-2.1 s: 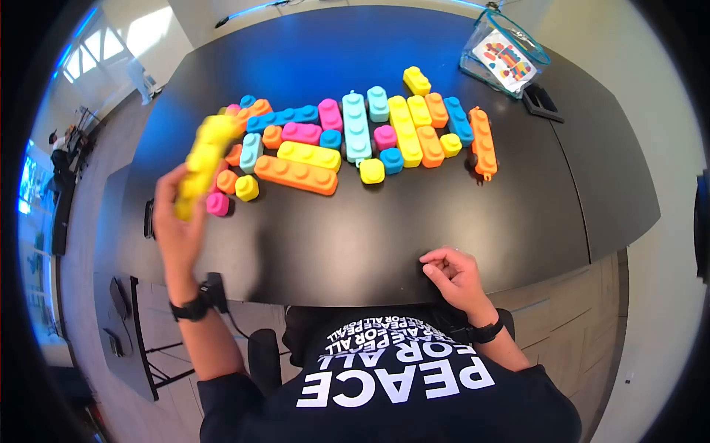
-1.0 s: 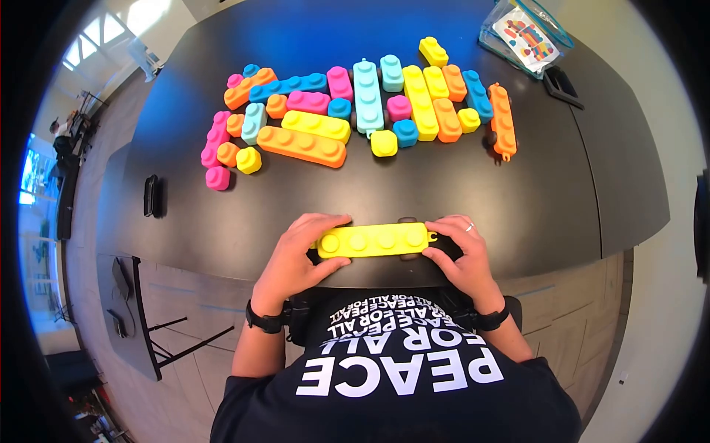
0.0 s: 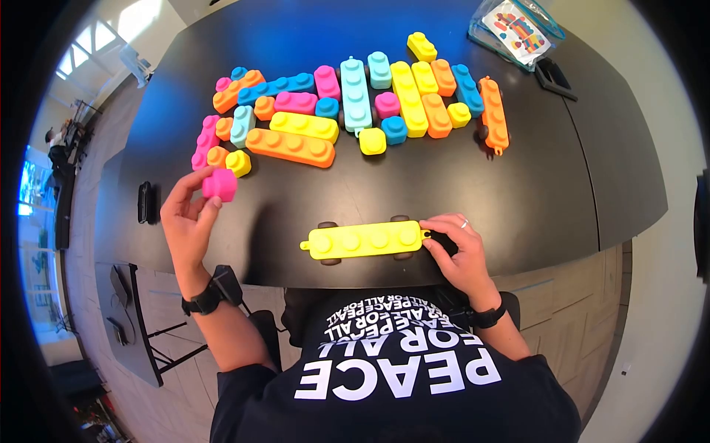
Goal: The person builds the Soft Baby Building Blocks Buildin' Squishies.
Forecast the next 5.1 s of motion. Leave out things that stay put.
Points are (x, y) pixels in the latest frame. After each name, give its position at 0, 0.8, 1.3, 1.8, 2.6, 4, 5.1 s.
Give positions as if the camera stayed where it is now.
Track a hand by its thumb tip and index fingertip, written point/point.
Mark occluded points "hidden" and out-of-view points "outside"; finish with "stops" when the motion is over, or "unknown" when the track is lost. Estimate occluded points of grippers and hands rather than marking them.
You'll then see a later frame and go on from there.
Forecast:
yellow wheeled base block: (365, 240) (364, 240) (365, 240) (366, 240) (373, 252) hidden (373, 253)
small pink block: (220, 185) (319, 245) (320, 243) (322, 244) hidden (329, 245) (331, 243)
long pink three-stud block: (205, 142) (205, 142) (205, 142) (206, 143) (386, 233) (388, 237) (391, 236)
left hand: (218, 200)/(208, 166) (314, 259)/(325, 228) (250, 195)/(238, 161) (197, 155)/(191, 148) (342, 250)/(354, 231) (362, 259)/(366, 234) (246, 171)/(242, 141)
right hand: (425, 242)/(424, 224) (425, 240)/(424, 225) (425, 239)/(424, 226) (426, 241)/(425, 226) (427, 239)/(428, 222) (422, 247)/(423, 223) (426, 246)/(428, 211)

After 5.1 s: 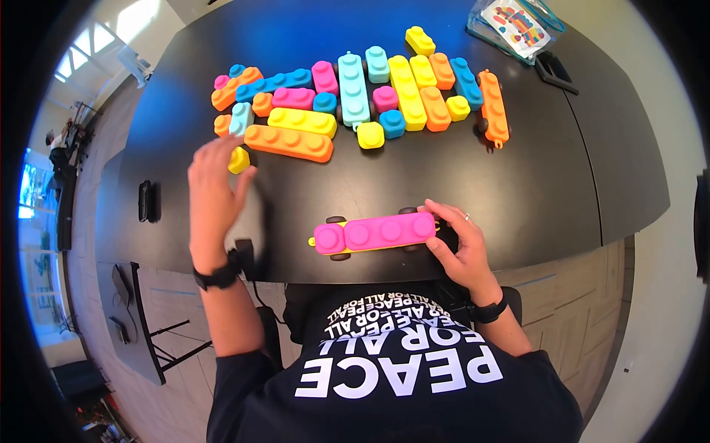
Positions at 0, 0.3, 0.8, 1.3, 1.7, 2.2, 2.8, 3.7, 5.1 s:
small yellow block: (238, 159) (236, 160) (331, 227) (351, 238) (355, 244) (355, 238) (355, 237) hidden (350, 238)
light blue two-stud block: (241, 119) (241, 119) (241, 119) (241, 119) (241, 119) (241, 119) (240, 122) (377, 241) (397, 232)
left hand: (244, 167)/(240, 137) (231, 174)/(231, 146) (335, 248)/(329, 208) (355, 256)/(351, 218) (368, 260)/(365, 223) (368, 255)/(363, 216) (229, 136)/(231, 116) (346, 276)/(364, 267) (362, 261)/(361, 219)
right hand: (425, 240)/(427, 205) (424, 243)/(428, 206) (417, 246)/(421, 207) (414, 251)/(421, 216) (414, 251)/(421, 215) (414, 249)/(421, 213) (415, 249)/(421, 213) (417, 298)/(438, 205) (390, 256)/(393, 221)

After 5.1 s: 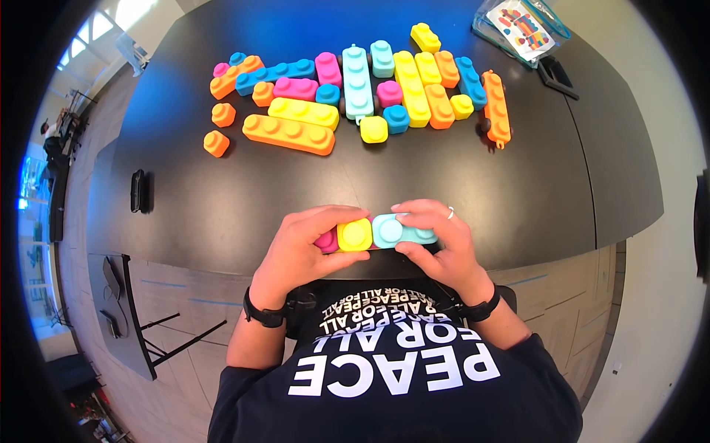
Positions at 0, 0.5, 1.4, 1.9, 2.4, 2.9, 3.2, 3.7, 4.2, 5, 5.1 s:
light blue two-stud block: (404, 229) (408, 234) (408, 234) (415, 228) (417, 226) (421, 229) (421, 229) (413, 230) (404, 230) hidden hidden
small orange block: (216, 143) (216, 143) (379, 230) (387, 230) (389, 230) (394, 231) (394, 231) (394, 231) (384, 231) (377, 232) (375, 233)
small orange block: (223, 114) (223, 114) (223, 114) (223, 114) (223, 114) (225, 115) (242, 96) (434, 237) (427, 226) (415, 229) (413, 229)
left hand: (364, 257)/(365, 214) (237, 178)/(221, 141) (373, 253)/(368, 167) (381, 253)/(383, 194) (372, 252)/(374, 193) (223, 117)/(223, 92) (255, 103)/(233, 65) (428, 291)/(421, 155) (392, 256)/(395, 211) (385, 255)/(386, 213) (382, 253)/(384, 212)
right hand: (393, 253)/(398, 217) (493, 227)/(484, 188) (396, 270)/(397, 226) (394, 250)/(389, 232) (399, 259)/(395, 234) (476, 228)/(487, 200) (468, 235)/(484, 201) (414, 265)/(418, 239) (409, 255)/(420, 221) (395, 255)/(404, 219) (392, 254)/(400, 218)

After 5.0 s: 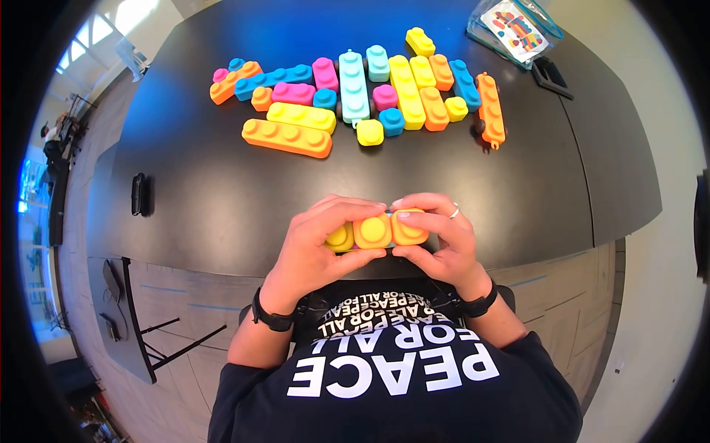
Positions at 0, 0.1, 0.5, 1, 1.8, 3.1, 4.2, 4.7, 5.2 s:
yellow wheeled base block: hidden hidden hidden hidden hidden (337, 242) (316, 239) (278, 234) (270, 236)
small yellow block: (338, 236) (337, 236) (337, 234) (331, 227) (321, 229) (286, 231) (263, 227) (219, 221) (209, 222)
light blue two-stud block: hidden hidden hidden (381, 230) (368, 234) (332, 236) (308, 238) (285, 218) (274, 220)
small orange block: (373, 230) (371, 231) (369, 229) (362, 221) (347, 221) (309, 224) (285, 224) (236, 217) (224, 219)
small orange block: (409, 226) (408, 226) (406, 226) (400, 217) (384, 218) (345, 219) (322, 220) (267, 214) (256, 216)
light blue wheeled base block: (353, 86) (353, 86) (353, 86) (353, 86) (353, 86) (353, 43) (404, 221) (364, 219) (357, 219)
left hand: (380, 252)/(381, 211) (378, 251)/(379, 210) (374, 248)/(374, 206) (368, 242)/(366, 201) (356, 243)/(353, 206) (324, 245)/(316, 211) (302, 244)/(297, 212) (253, 240)/(247, 206) (245, 241)/(237, 208)
right hand: (391, 253)/(399, 217) (388, 252)/(394, 216) (384, 253)/(394, 212) (378, 245)/(388, 193) (370, 251)/(370, 198) (366, 72)/(376, 48) (434, 237)/(413, 206) (390, 236)/(380, 201) (380, 236)/(377, 203)

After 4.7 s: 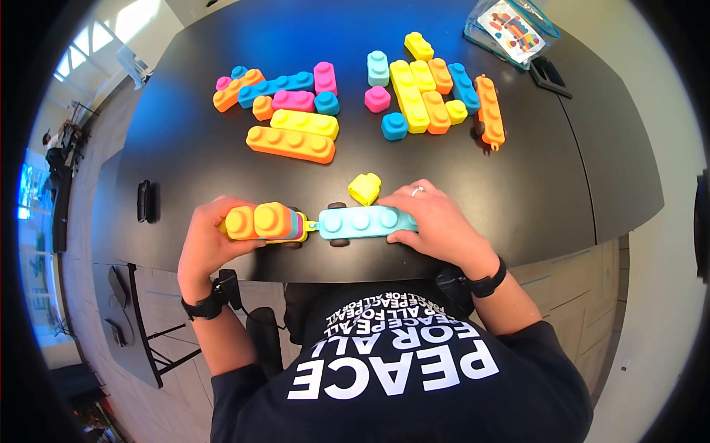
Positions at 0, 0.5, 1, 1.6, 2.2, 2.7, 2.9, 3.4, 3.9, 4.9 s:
yellow wheeled base block: (283, 238) (276, 240) (274, 241) (272, 242) (272, 241) (249, 245) (237, 247) stops
small yellow block: (225, 226) (215, 227) (215, 228) (217, 228) (214, 228) (208, 230) stops
small orange block: (242, 223) (230, 224) (232, 222) (234, 223) (229, 224) (223, 227) stops
small orange block: (272, 219) (261, 221) (262, 220) (265, 219) (260, 221) (256, 224) stops
light blue wheeled base block: (367, 221) (360, 221) (350, 237) stops
small yellow block: (364, 188) (364, 188) (364, 188) (364, 188) (364, 188) (364, 188) (364, 188) (364, 188) (364, 188) (359, 155)
long orange four-stud block: (291, 144) (291, 144) (291, 144) (305, 143) (360, 215) (348, 221) (353, 219) (354, 219) (352, 221) (341, 229)
left hand: (259, 244)/(253, 212) (251, 246)/(243, 213) (252, 245)/(244, 215) (252, 245)/(243, 217) (250, 247)/(243, 214) (304, 260)/(299, 229) (314, 255)/(314, 229) (323, 255)/(319, 229) (321, 243)/(326, 219) (321, 244)/(326, 221)
right hand: (393, 239)/(383, 204) (383, 238)/(380, 206) (339, 182)/(323, 145) (346, 148)/(337, 127) (407, 227)/(395, 212) (396, 238)/(390, 223) (398, 242)/(391, 223) (394, 236)/(391, 223) (395, 234)/(393, 222) (371, 167)/(354, 149)

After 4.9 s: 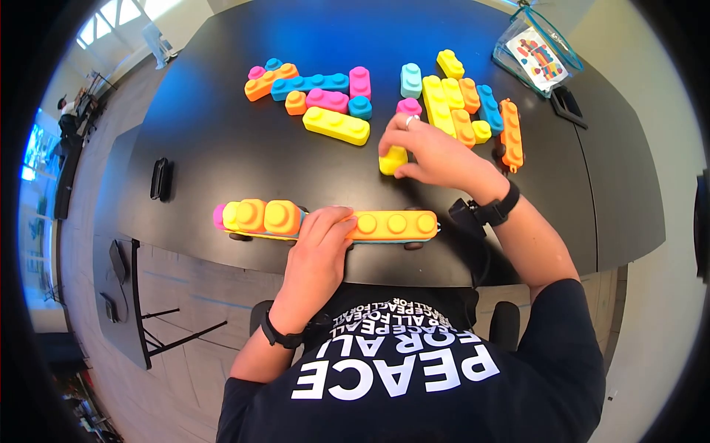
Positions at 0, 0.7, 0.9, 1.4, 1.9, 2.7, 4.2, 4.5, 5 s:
small yellow block: (393, 161) (394, 143) (394, 139) (395, 130) stops
long yellow three-stud block: (336, 125) (336, 125) (341, 130) (385, 184) (400, 216) (397, 222) stops
small dark blue block: (425, 139) (425, 139) (425, 139) (425, 139) (425, 139) (425, 139) (320, 216) (332, 220) (337, 224)
right hand: (399, 174)/(387, 155) (368, 150)/(354, 118) (363, 151)/(355, 127) (429, 198)/(419, 168) (427, 241)/(420, 203) (424, 250)/(418, 218) (407, 228)/(409, 198) (408, 228)/(410, 214) (410, 229)/(414, 216)

